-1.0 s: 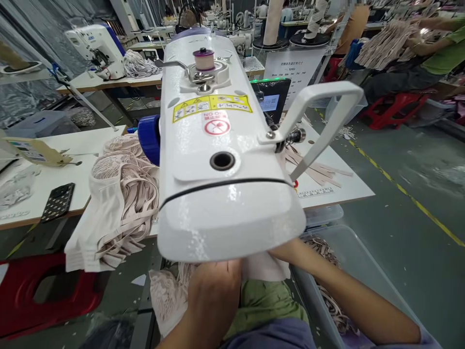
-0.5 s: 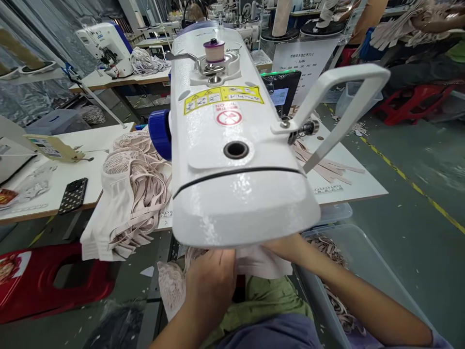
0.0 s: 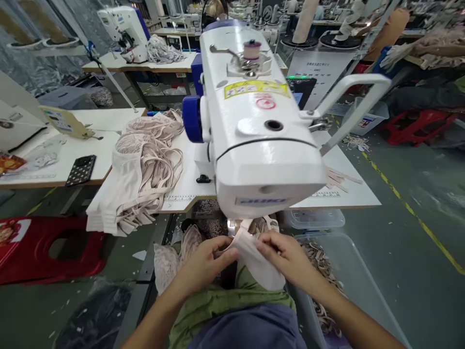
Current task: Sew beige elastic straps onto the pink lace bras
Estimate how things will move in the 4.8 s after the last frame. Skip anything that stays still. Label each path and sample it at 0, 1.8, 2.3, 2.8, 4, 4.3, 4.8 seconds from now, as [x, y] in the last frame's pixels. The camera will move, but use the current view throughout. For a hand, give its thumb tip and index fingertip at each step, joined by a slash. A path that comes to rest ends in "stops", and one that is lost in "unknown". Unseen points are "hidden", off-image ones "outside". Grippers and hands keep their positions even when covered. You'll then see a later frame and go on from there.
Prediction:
pink lace bra: [256, 257] hidden hidden [262, 274] [235, 270] [235, 270] [246, 266]
red and yellow scissors: [305, 178] [305, 178] [294, 181] [302, 252] [254, 277] [250, 274] [282, 247]
right hand: [255, 246]/[256, 254] [240, 231]/[238, 230] [287, 178]/[291, 180] [294, 269]/[286, 251] [256, 283]/[252, 265] [251, 277]/[246, 262] [282, 246]/[281, 237]

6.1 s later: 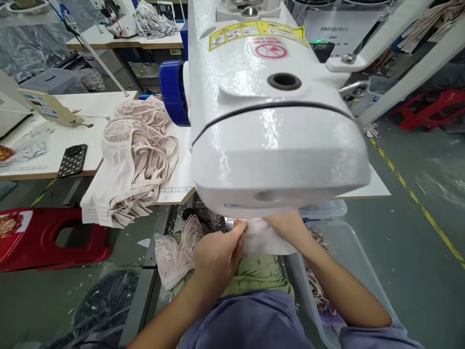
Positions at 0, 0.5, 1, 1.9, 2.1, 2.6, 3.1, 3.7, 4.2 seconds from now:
pink lace bra: [263, 238] [260, 236] [255, 237] [259, 227] [262, 227] [259, 233] [263, 241] [244, 259] [209, 255]
left hand: [242, 233]/[243, 224] [238, 227]/[237, 225] [234, 228]/[233, 224] [240, 231]/[241, 226] [242, 233]/[245, 226] [235, 236]/[240, 231] [251, 269]/[251, 258] [228, 264]/[234, 269] [195, 288]/[199, 296]

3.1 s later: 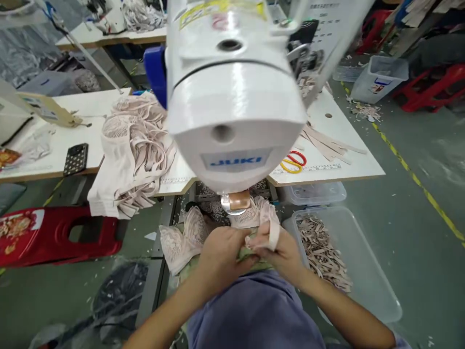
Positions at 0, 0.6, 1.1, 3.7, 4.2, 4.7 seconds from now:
pink lace bra: [258, 221] [240, 236] [208, 234] [260, 234] [253, 252] [250, 263]
beige elastic strap: hidden hidden hidden [312, 122] [294, 153] [260, 216]
left hand: [248, 246]/[248, 237] [225, 240]/[231, 246] [197, 263]/[201, 270] [247, 234]/[243, 245] [257, 236]/[245, 251] [250, 241]/[249, 254]
right hand: [252, 248]/[253, 252] [240, 266]/[237, 276] [212, 280]/[198, 283] [303, 113]/[303, 114] unknown

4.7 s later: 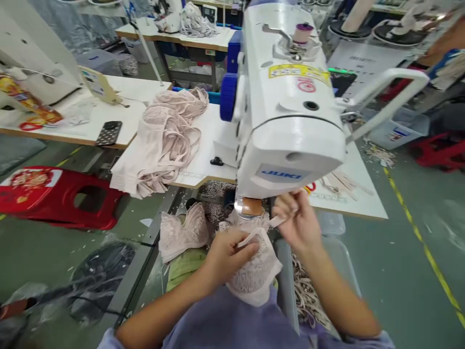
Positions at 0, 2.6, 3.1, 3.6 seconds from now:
pink lace bra: [253, 264] [252, 238] [252, 239] [254, 236]
left hand: [257, 245]/[253, 256] [249, 212]/[255, 214] [249, 212]/[254, 214] [245, 213]/[251, 213]

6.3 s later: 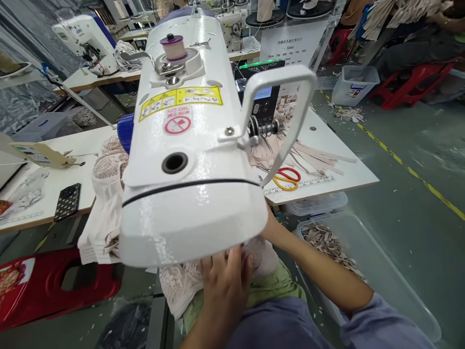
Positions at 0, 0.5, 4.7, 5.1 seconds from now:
pink lace bra: [256, 260] [245, 258] [220, 267] [223, 267]
beige elastic strap: hidden hidden [243, 269] [230, 268]
left hand: [242, 253]/[239, 234] [220, 243]/[217, 233] unknown
right hand: [234, 204]/[232, 204] [245, 230]/[254, 226] [233, 270]/[239, 263] [234, 275]/[228, 276]

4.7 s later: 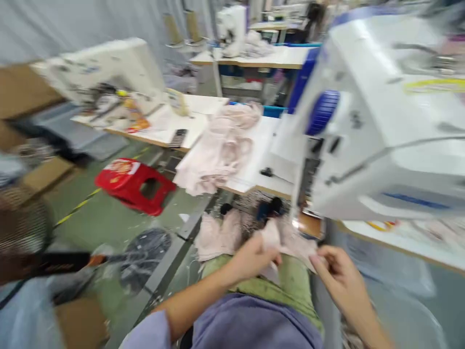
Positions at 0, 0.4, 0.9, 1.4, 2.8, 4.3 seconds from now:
pink lace bra: [283, 242] [290, 244] [290, 242] [296, 246] [309, 247] [288, 222]
beige elastic strap: [309, 257] [296, 248] [295, 251] [300, 258] [323, 264] [316, 230]
right hand: [302, 251]/[302, 251] [302, 255]/[294, 253] [296, 255]/[293, 257] [299, 268]/[296, 272] [311, 263]/[310, 266] [318, 228]/[309, 224]

